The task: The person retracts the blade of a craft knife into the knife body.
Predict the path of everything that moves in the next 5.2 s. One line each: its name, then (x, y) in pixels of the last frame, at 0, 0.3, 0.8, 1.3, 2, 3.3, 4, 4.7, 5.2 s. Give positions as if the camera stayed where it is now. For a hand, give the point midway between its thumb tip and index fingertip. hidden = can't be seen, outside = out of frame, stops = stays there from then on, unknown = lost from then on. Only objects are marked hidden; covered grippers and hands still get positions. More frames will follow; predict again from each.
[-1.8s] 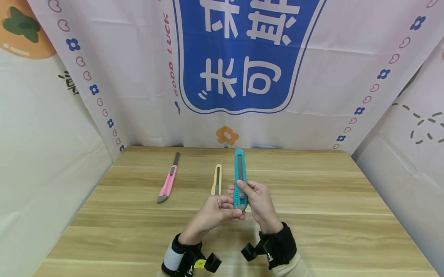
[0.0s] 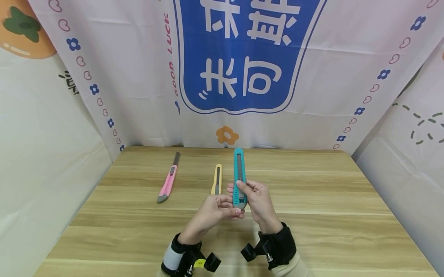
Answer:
teal craft knife: (239, 178) (240, 179) (239, 178) (243, 177) (244, 176) (236, 179) (209, 171) (192, 175) (192, 179)
left hand: (235, 207) (236, 208) (235, 206) (236, 203) (233, 191) (226, 193) (202, 185) (186, 186) (185, 189)

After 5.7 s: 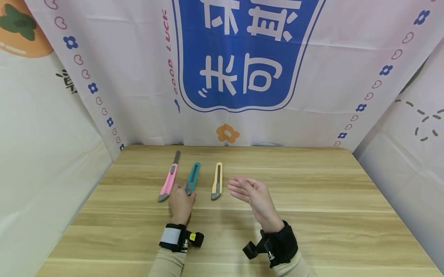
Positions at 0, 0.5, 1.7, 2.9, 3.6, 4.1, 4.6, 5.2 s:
pink craft knife: (170, 178) (170, 178) (170, 179) (170, 179) (176, 169) (185, 164) (209, 165) (232, 170)
left hand: (185, 188) (185, 189) (160, 189) (162, 190) (167, 182) (176, 178) (197, 180) (217, 188)

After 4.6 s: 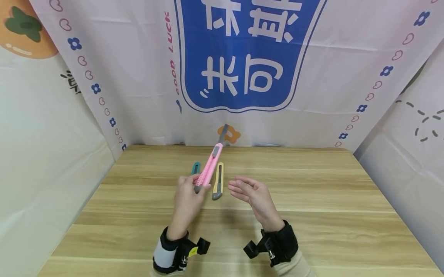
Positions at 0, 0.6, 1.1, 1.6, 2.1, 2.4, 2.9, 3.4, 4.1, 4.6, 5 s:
pink craft knife: (210, 165) (233, 169) (239, 172) (242, 173) (245, 173) (244, 174) (247, 180) (250, 188) stops
left hand: (199, 180) (219, 187) (226, 192) (231, 194) (234, 203) (236, 206) (240, 213) (241, 223) (243, 228) stops
right hand: (230, 179) (229, 178) (232, 179) (235, 180) (238, 181) (237, 181) (241, 173) stops

